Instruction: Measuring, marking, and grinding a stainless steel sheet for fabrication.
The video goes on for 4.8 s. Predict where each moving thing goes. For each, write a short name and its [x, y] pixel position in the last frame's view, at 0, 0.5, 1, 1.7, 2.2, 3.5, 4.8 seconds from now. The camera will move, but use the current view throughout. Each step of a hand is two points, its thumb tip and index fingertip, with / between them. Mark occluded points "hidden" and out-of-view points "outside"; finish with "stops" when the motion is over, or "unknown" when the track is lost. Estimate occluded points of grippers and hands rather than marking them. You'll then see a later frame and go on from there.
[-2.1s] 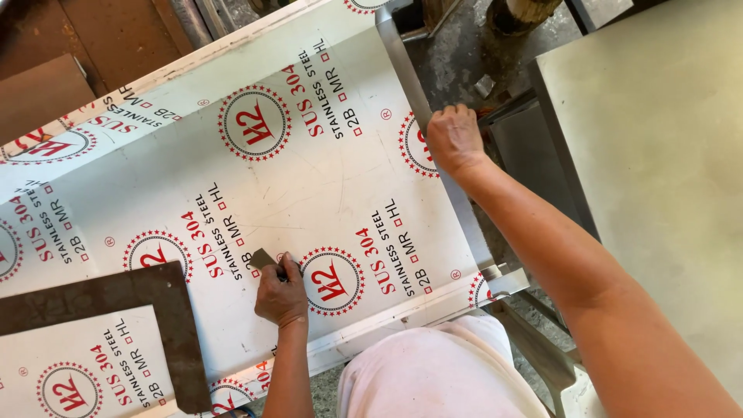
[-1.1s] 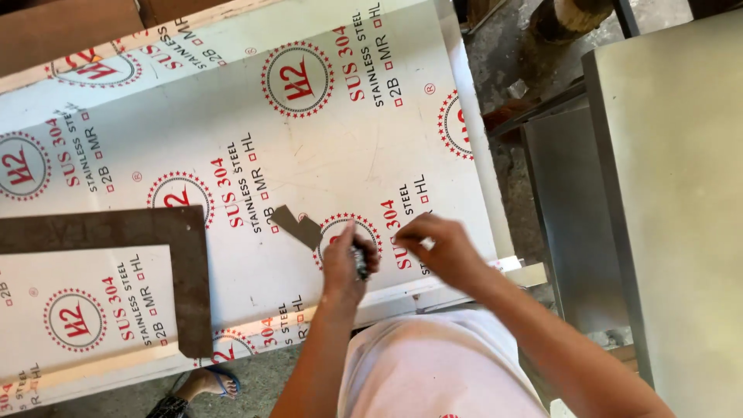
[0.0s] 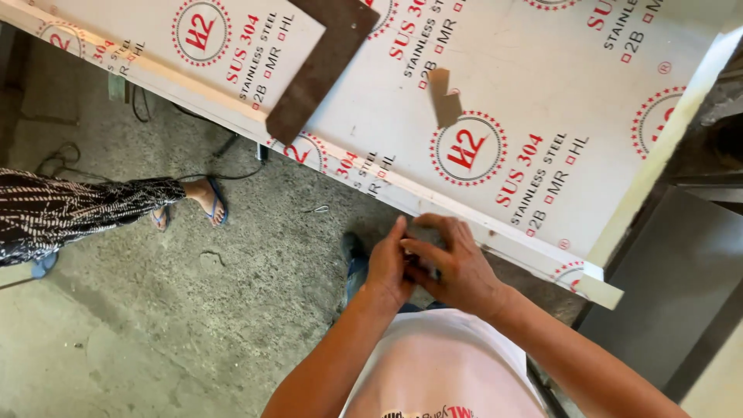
left hand: [398, 219]/[410, 237] [190, 226]/[200, 239] [93, 94]/[96, 69] outside outside outside outside
right hand: [416, 270]/[408, 244] [316, 217]/[320, 211] [159, 94]/[153, 115] outside outside outside [39, 162]/[49, 170]

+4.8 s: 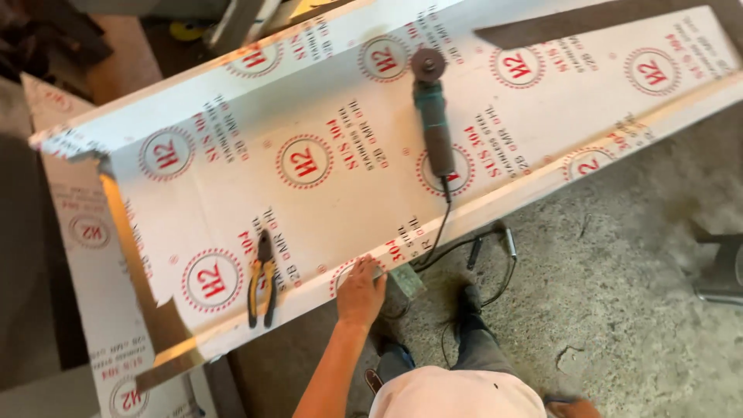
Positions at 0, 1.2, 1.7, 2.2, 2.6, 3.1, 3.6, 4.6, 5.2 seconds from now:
teal angle grinder: [433, 114] [440, 121] [468, 142] [422, 218] [391, 306] [308, 393] outside outside outside
left hand: [382, 277]/[373, 263] [279, 301]/[244, 293] [219, 318]/[179, 323] [192, 334]/[171, 327] [139, 291]/[134, 265] [135, 296]/[130, 265] [111, 286]/[116, 264] [110, 291]/[116, 271] [144, 366]/[156, 360]
right hand: [527, 362]/[529, 365] [446, 141]/[469, 132] [462, 139]/[472, 150] [430, 231]/[433, 217] [407, 314]/[412, 306] [332, 395]/[341, 389] outside outside outside/[207, 410]

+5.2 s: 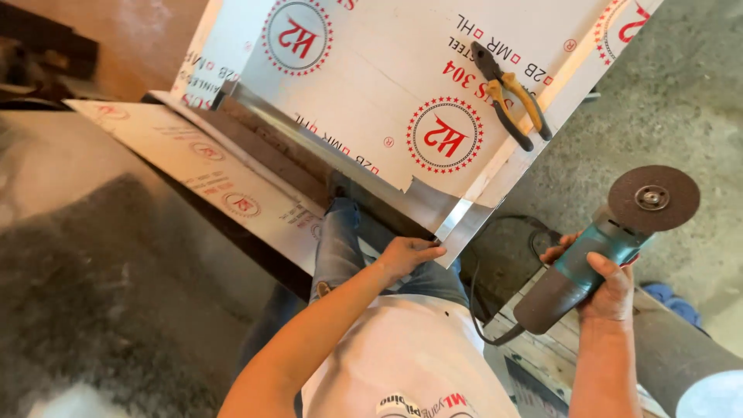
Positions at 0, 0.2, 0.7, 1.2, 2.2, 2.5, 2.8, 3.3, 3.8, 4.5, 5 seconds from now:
teal angle grinder: [594, 255] [563, 261] [507, 290] [522, 281] [415, 314] [390, 301] [378, 283] [382, 279] [384, 280] [389, 275] [394, 268]
left hand: [441, 253]/[436, 248] [441, 248]/[439, 250] [427, 266]/[432, 262] [448, 331]/[451, 300] [348, 306]/[347, 304] [409, 247]/[395, 281] [394, 253]/[389, 277] [389, 261]/[389, 276] [390, 262]/[391, 277] [397, 256]/[395, 272] [401, 249]/[400, 266]
right hand: [592, 258]/[583, 237] [564, 259]/[561, 245] [515, 285]/[514, 268] [513, 279]/[522, 265] [410, 327]/[418, 298] [362, 293]/[393, 303] [348, 290]/[379, 300] [350, 284]/[382, 295] [353, 287]/[384, 298] [360, 281]/[391, 292] [363, 275]/[398, 285]

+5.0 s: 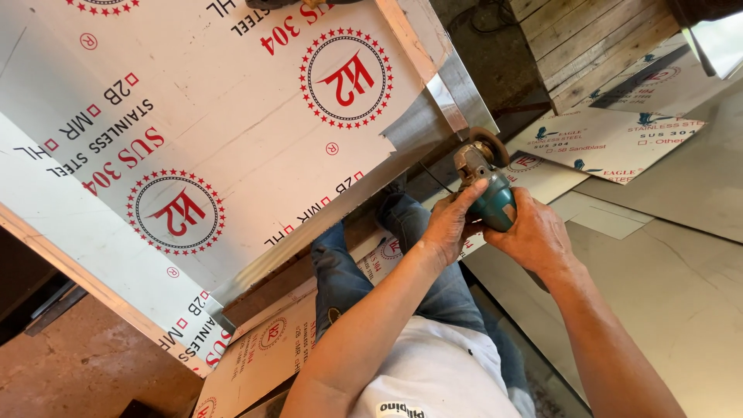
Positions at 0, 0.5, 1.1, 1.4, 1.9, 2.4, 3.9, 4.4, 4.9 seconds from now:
teal angle grinder: [492, 197] [492, 205] [493, 211] [490, 202] [489, 201] [487, 197] [501, 216] [500, 214] [495, 206]
left hand: [479, 183]/[490, 189] [480, 189]/[488, 195] [482, 197]/[489, 204] [476, 187]/[484, 193] [476, 185]/[484, 192] [475, 181]/[484, 187] [494, 203]/[499, 210] [491, 203]/[493, 207] [485, 193]/[491, 200]
right hand: [487, 235]/[512, 199] [484, 240]/[511, 209] [483, 247]/[511, 214] [481, 238]/[508, 203] [479, 236]/[507, 204] [477, 233]/[506, 198] [497, 252]/[518, 217] [499, 251]/[516, 211] [490, 241]/[511, 203]

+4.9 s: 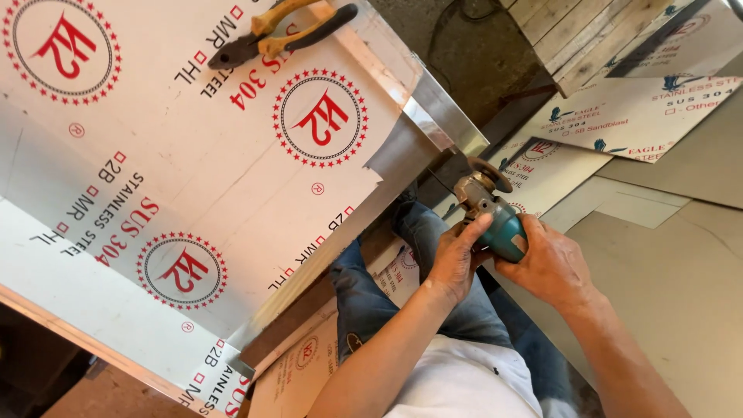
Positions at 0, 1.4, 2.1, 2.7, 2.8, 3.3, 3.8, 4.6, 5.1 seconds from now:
teal angle grinder: [499, 226] [500, 235] [484, 216] [492, 224] [497, 235] [488, 238] [483, 218] stops
left hand: [483, 218]/[495, 218] [484, 228]/[496, 232] [467, 207]/[482, 212] [470, 218]/[481, 222] [463, 231]/[480, 230] [471, 245]/[474, 235] [456, 221]/[471, 218] stops
right hand: [498, 264]/[517, 219] [497, 273]/[521, 233] [479, 257]/[507, 213] [486, 264]/[510, 223] [491, 274]/[511, 233] [478, 276]/[497, 234] [479, 258]/[503, 222] stops

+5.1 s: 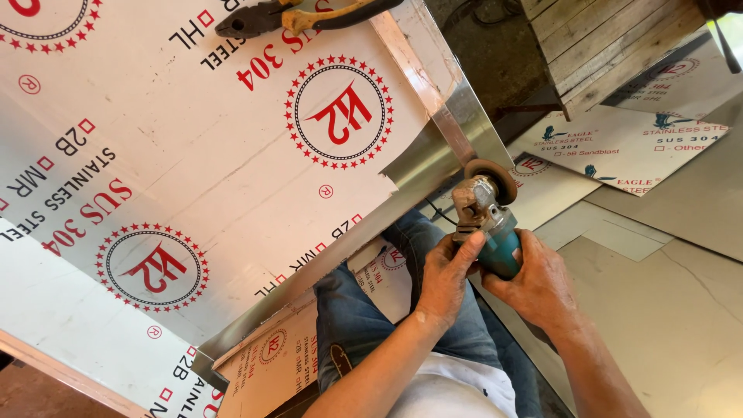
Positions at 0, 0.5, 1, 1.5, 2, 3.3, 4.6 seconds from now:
teal angle grinder: [496, 237] [503, 234] [496, 236] [499, 234] [526, 246] [578, 271] [451, 242]
left hand: [473, 238]/[480, 234] [482, 235]/[488, 234] [474, 237]/[480, 234] [477, 233]/[484, 232] [469, 233]/[481, 222] [495, 230]/[500, 231] [461, 309]/[422, 283]
right hand: [486, 277]/[512, 245] [490, 277]/[518, 242] [488, 277]/[513, 243] [489, 276]/[517, 242] [509, 280]/[534, 250] [562, 293]/[558, 256] [450, 251]/[438, 238]

